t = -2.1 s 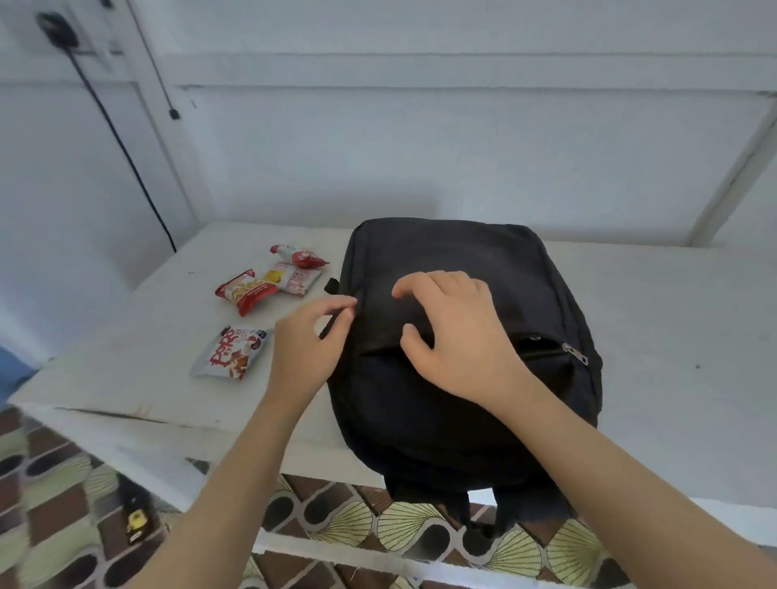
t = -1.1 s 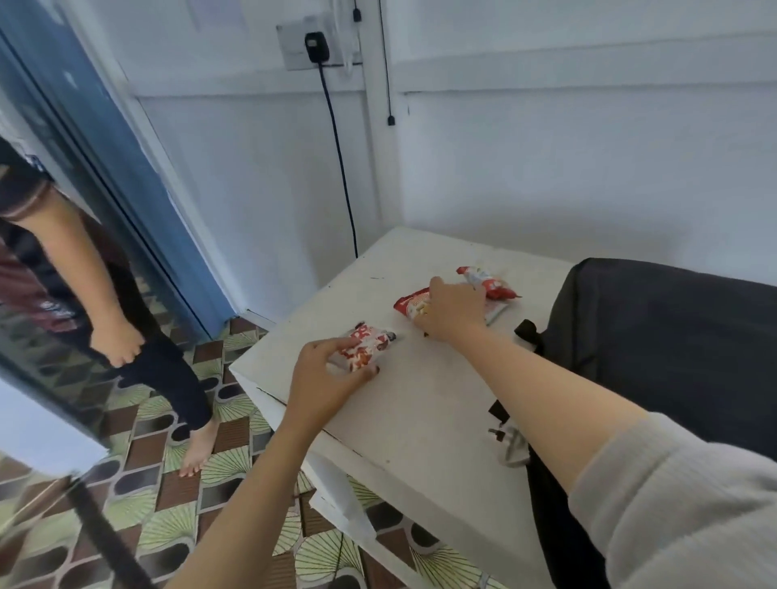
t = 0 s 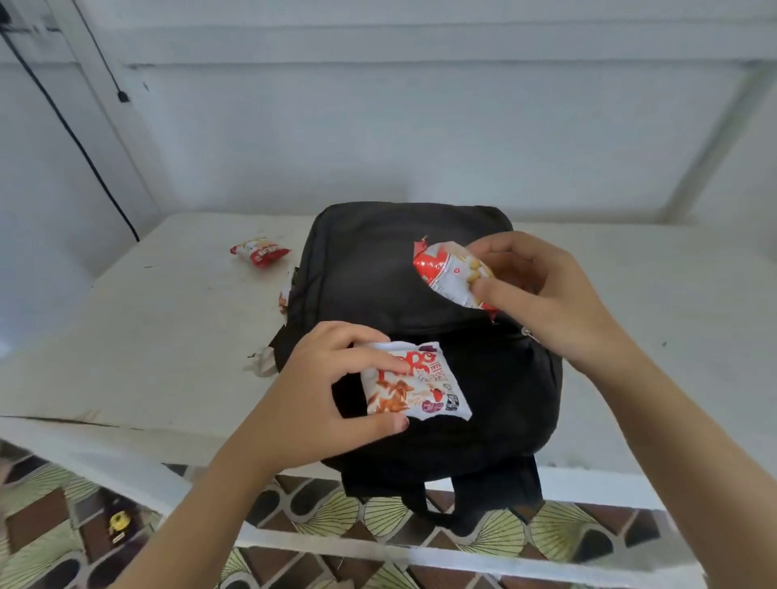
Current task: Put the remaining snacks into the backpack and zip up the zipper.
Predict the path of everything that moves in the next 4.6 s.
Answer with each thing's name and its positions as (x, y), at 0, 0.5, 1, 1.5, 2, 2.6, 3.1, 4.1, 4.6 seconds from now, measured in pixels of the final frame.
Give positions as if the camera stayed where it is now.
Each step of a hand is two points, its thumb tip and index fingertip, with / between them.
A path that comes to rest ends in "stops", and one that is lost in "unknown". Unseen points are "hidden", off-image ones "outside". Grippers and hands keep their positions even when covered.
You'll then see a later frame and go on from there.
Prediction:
black backpack: (419, 346) (419, 346) (423, 348) (425, 350) (421, 346) (420, 349) (426, 350) (425, 329) (425, 329)
white Popo snack packet: (415, 381) (426, 409) (426, 409) (426, 409) (425, 416) (429, 338) (395, 288) hidden hidden
red and yellow snack packet: (454, 274) (473, 336) (409, 350) (395, 279) (398, 322) stops
left hand: (411, 417)/(411, 362) (386, 329)/(393, 294) (375, 258)/(379, 248) (384, 244)/(384, 235) (370, 286)/(372, 271) (366, 246)/(375, 235) (364, 260)/(372, 245) (215, 297)/(219, 288) (228, 288)/(226, 267)
right hand: (465, 281)/(464, 256) (495, 355)/(488, 315) (422, 374)/(425, 340) (441, 277)/(444, 258) (432, 436)/(418, 365) (428, 343)/(447, 344) (389, 282)/(427, 223) (251, 246)/(265, 232) (246, 264)/(269, 239)

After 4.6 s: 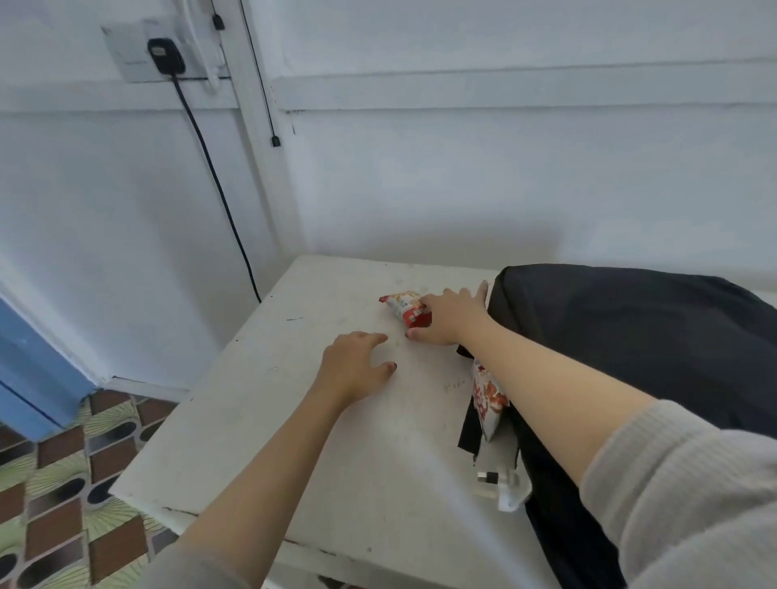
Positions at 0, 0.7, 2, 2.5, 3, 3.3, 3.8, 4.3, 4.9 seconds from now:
black backpack: (656, 407) (656, 407) (656, 407) (656, 407) (651, 456) (662, 460) (680, 480) (676, 474) (677, 472)
white Popo snack packet: (488, 396) (487, 383) outside outside hidden hidden hidden hidden hidden
red and yellow snack packet: (408, 308) (431, 293) outside outside outside outside outside outside outside
left hand: (392, 358)/(383, 330) (507, 430)/(481, 343) outside outside/(774, 559) (765, 486)/outside outside outside outside outside
right hand: (408, 329)/(424, 298) (431, 277)/(424, 275) outside outside outside outside outside outside outside

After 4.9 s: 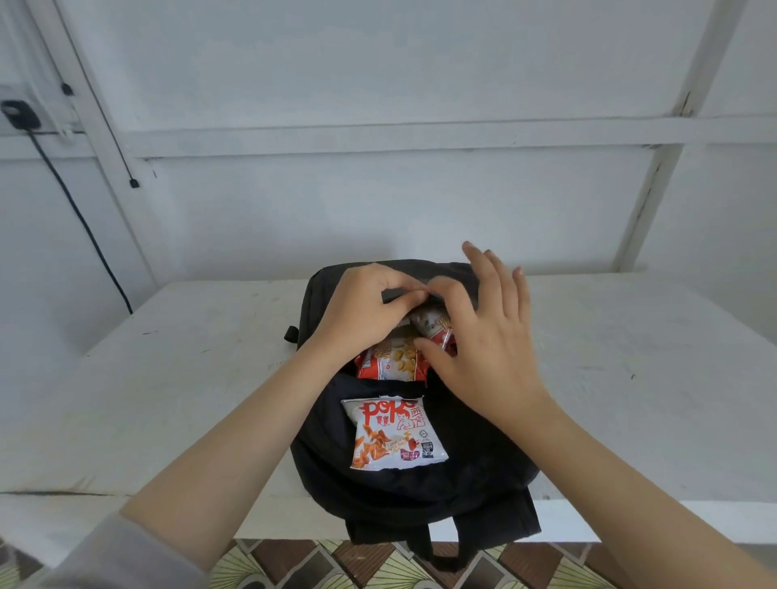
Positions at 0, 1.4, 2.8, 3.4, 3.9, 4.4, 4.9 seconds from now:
white Popo snack packet: (393, 432) (371, 317) hidden hidden hidden hidden hidden
left hand: (422, 290)/(429, 281) (355, 296)/(361, 297) (440, 346)/(444, 320) (443, 347)/(446, 344) (518, 385)/(482, 392) (503, 362)/(495, 377) (378, 375)/(367, 401)
right hand: (423, 333)/(438, 285) (393, 318)/(415, 272) (433, 362)/(475, 285) (515, 376)/(514, 379) (526, 375)/(511, 370) (507, 374)/(496, 351) (510, 365)/(504, 364)

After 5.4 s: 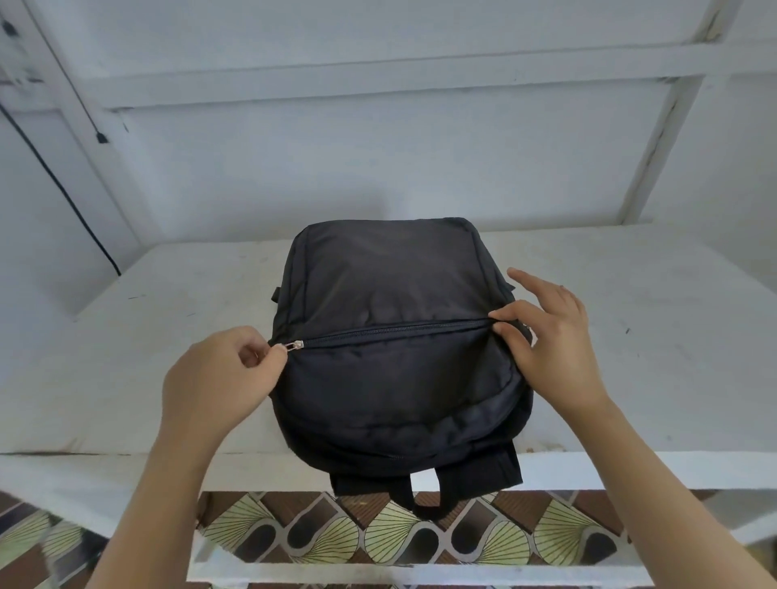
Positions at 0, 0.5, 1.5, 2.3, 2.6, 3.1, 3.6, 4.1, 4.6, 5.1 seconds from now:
left hand: (278, 340)/(270, 356) (483, 286)/(493, 265) (494, 300)/(505, 292) (462, 496)/(422, 514) (472, 495)/(429, 497) (443, 464)/(436, 471) (332, 489)/(329, 514) (260, 452)/(257, 477) (216, 387)/(218, 359) (237, 427)/(250, 426)
right hand: (498, 324)/(493, 318) (533, 325)/(514, 304) (534, 433)/(538, 444) (509, 441)/(486, 393) (475, 444)/(468, 417) (467, 447)/(456, 429) (471, 427)/(464, 429) (462, 452)/(460, 440) (262, 346)/(254, 354) (224, 378)/(227, 385)

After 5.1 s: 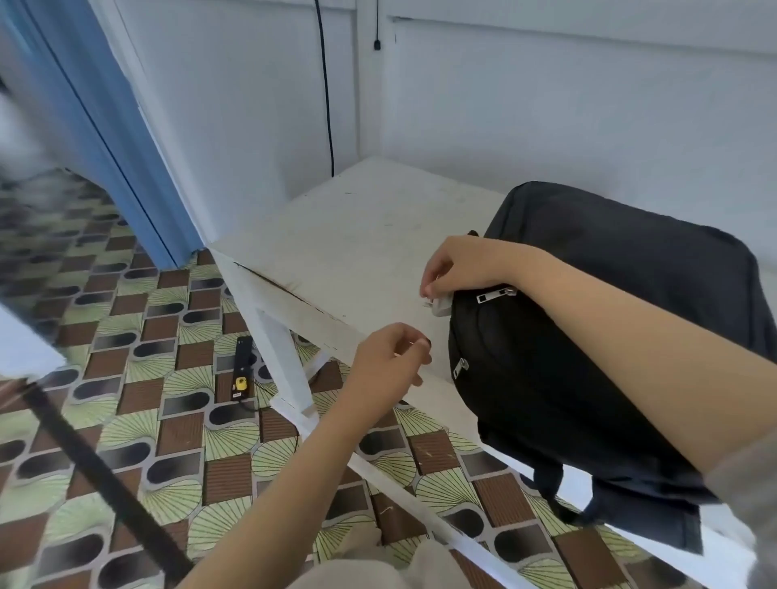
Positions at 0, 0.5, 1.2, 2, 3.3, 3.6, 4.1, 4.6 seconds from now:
white charger plug: (439, 302) (450, 301) (446, 316) (446, 317) (444, 333) (444, 333) hidden hidden
left hand: (421, 335)/(432, 340) (453, 332)/(449, 344) (441, 331)/(445, 344) (437, 313)/(449, 341) (448, 363)/(449, 367) (448, 368)/(447, 378) (433, 353)/(423, 363) (423, 310)/(414, 317)
right hand: (422, 290)/(420, 297) (438, 289)/(432, 295) (440, 208)/(434, 305) (430, 230)/(431, 305) (450, 351)/(457, 314) (469, 385)/(486, 318) (472, 361)/(483, 339) (477, 359)/(487, 346)

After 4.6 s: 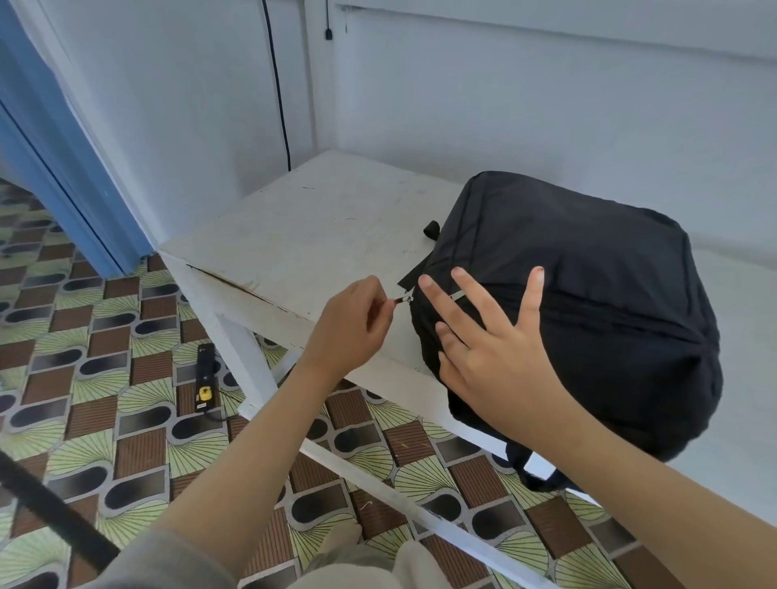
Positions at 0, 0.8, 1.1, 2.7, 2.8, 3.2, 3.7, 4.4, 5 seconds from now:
black backpack: (565, 318) (570, 317) (571, 320) (625, 231) (647, 202) (637, 81) (624, 63) (604, 98) (601, 106)
left hand: (390, 301)/(381, 309) (424, 274)/(431, 235) (479, 419)/(528, 364) (563, 303)/(591, 218) (584, 236)/(620, 155) outside outside (574, 78)/(519, 25) (546, 108)/(509, 72)
right hand: (445, 346)/(454, 333) (491, 425)/(472, 342) (587, 504)/(566, 373) unknown

